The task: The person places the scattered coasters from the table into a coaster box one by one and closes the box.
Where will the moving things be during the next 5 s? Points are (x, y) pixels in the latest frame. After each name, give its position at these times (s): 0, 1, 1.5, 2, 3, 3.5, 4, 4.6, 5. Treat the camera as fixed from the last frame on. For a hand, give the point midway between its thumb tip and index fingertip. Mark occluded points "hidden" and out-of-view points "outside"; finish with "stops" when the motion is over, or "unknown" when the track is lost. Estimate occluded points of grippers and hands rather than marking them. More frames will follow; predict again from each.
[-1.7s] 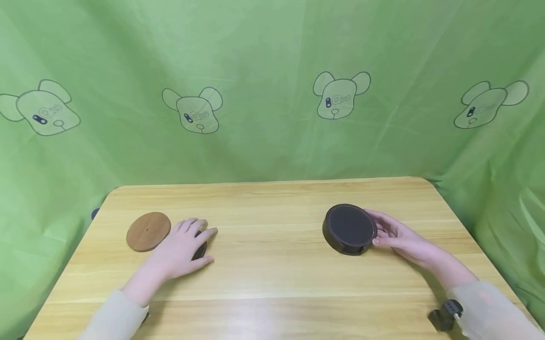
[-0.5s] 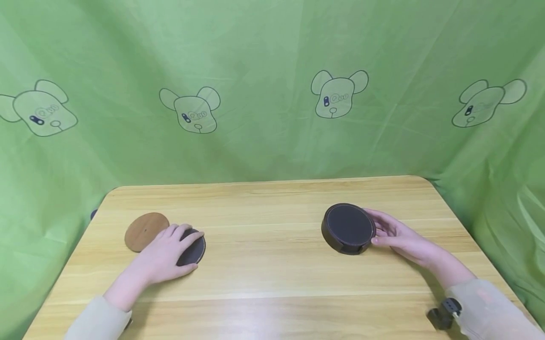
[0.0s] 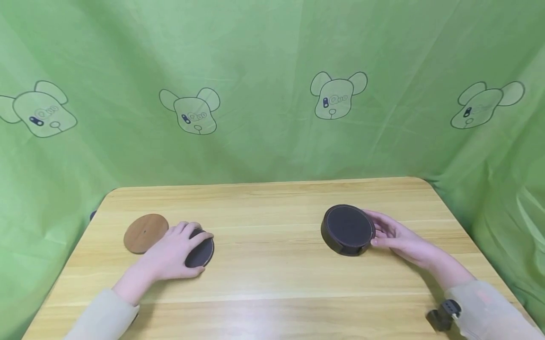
black round coaster: (193, 249) (237, 241) (261, 236) (285, 234) (335, 227) (348, 226) stops
left hand: (223, 250) (265, 244) (289, 240) (311, 240) (360, 234) (373, 230) stops

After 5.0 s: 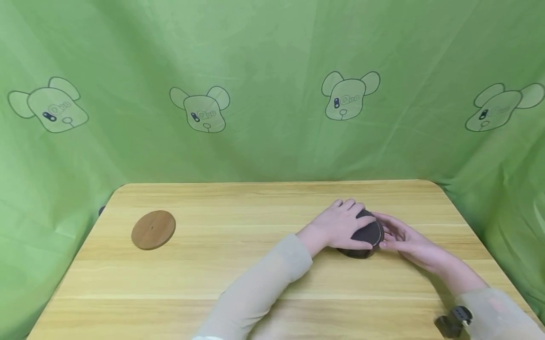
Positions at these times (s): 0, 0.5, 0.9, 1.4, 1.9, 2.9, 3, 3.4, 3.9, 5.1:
left hand: (385, 232) (368, 223) (353, 221) (334, 221) (314, 225) (280, 232) (276, 232) (258, 232) (241, 235) (196, 228)

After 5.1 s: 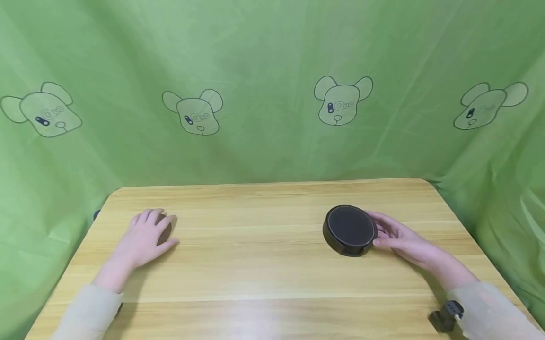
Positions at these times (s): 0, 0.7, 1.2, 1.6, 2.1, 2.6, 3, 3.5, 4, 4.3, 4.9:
round brown wooden coaster: (152, 232) (150, 233) (150, 233) (150, 232) (158, 231) (177, 230) (194, 229) (212, 230) (232, 229) (246, 230) (272, 232)
left hand: (192, 228) (181, 225) (182, 225) (182, 226) (188, 226) (206, 227) (223, 227) (241, 230) (260, 231) (273, 231) (299, 235)

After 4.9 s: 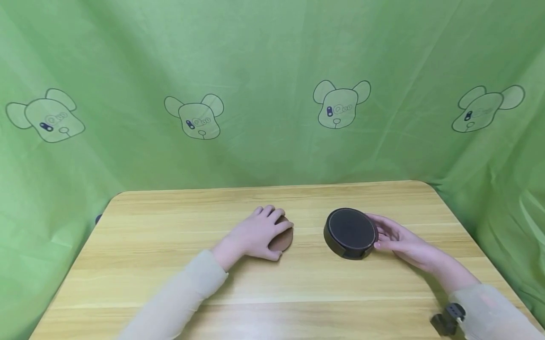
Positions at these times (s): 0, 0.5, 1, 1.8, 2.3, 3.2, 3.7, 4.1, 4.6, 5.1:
round brown wooden coaster: (272, 234) (293, 234) (315, 229) (346, 227) (353, 227) stops
left hand: (299, 238) (319, 237) (340, 235) (371, 232) (379, 232) (382, 231) (382, 232) (369, 231) (344, 230) (309, 235)

